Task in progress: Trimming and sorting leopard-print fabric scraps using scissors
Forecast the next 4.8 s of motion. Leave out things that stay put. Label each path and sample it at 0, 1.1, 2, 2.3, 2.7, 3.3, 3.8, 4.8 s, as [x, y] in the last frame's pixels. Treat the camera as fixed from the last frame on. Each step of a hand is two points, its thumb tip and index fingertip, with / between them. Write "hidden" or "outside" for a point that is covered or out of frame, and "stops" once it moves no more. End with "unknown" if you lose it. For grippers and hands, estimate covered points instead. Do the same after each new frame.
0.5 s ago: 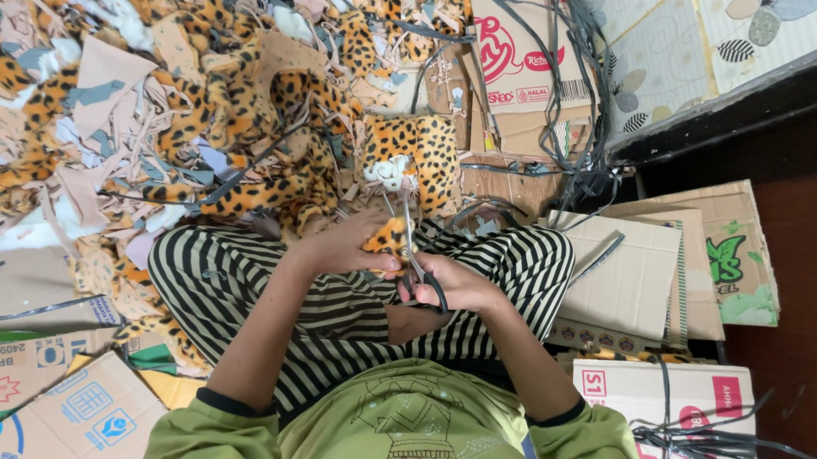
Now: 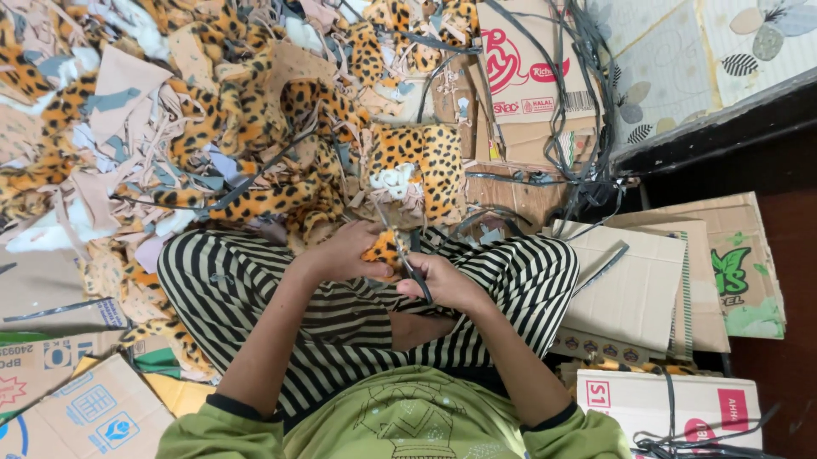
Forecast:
black-handled metal scissors: [406, 259] [414, 264] [389, 269] stops
small orange leopard-print fabric piece: [382, 250] [336, 224] [393, 215] [398, 203] [402, 195] [401, 194] [406, 194] [410, 191]
left hand: [398, 274]/[378, 262] [353, 258]/[328, 241] [394, 217]/[384, 171] [392, 184]/[393, 199] [389, 175]/[381, 179] [386, 176]/[375, 180] [389, 174]/[376, 181] [400, 170]/[388, 148]
right hand: [390, 287]/[398, 285] [397, 292]/[404, 254] [409, 224]/[417, 194] [431, 200]/[431, 184] [421, 194]/[429, 181] [417, 184]/[429, 181] [418, 164]/[418, 157] [421, 156]/[425, 133]

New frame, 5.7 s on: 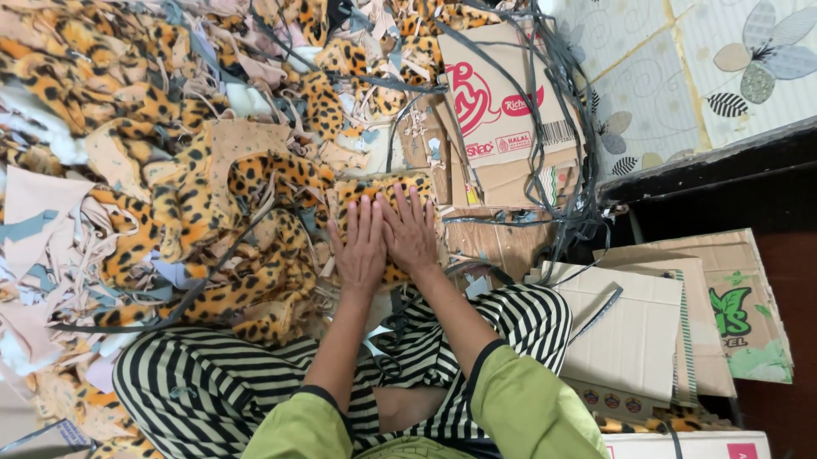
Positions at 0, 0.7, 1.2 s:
left hand: [379, 230]/[377, 202] [380, 226]/[374, 198] [401, 225]/[392, 193]
right hand: [377, 219]/[376, 193] [379, 218]/[379, 191] [402, 225]/[404, 197]

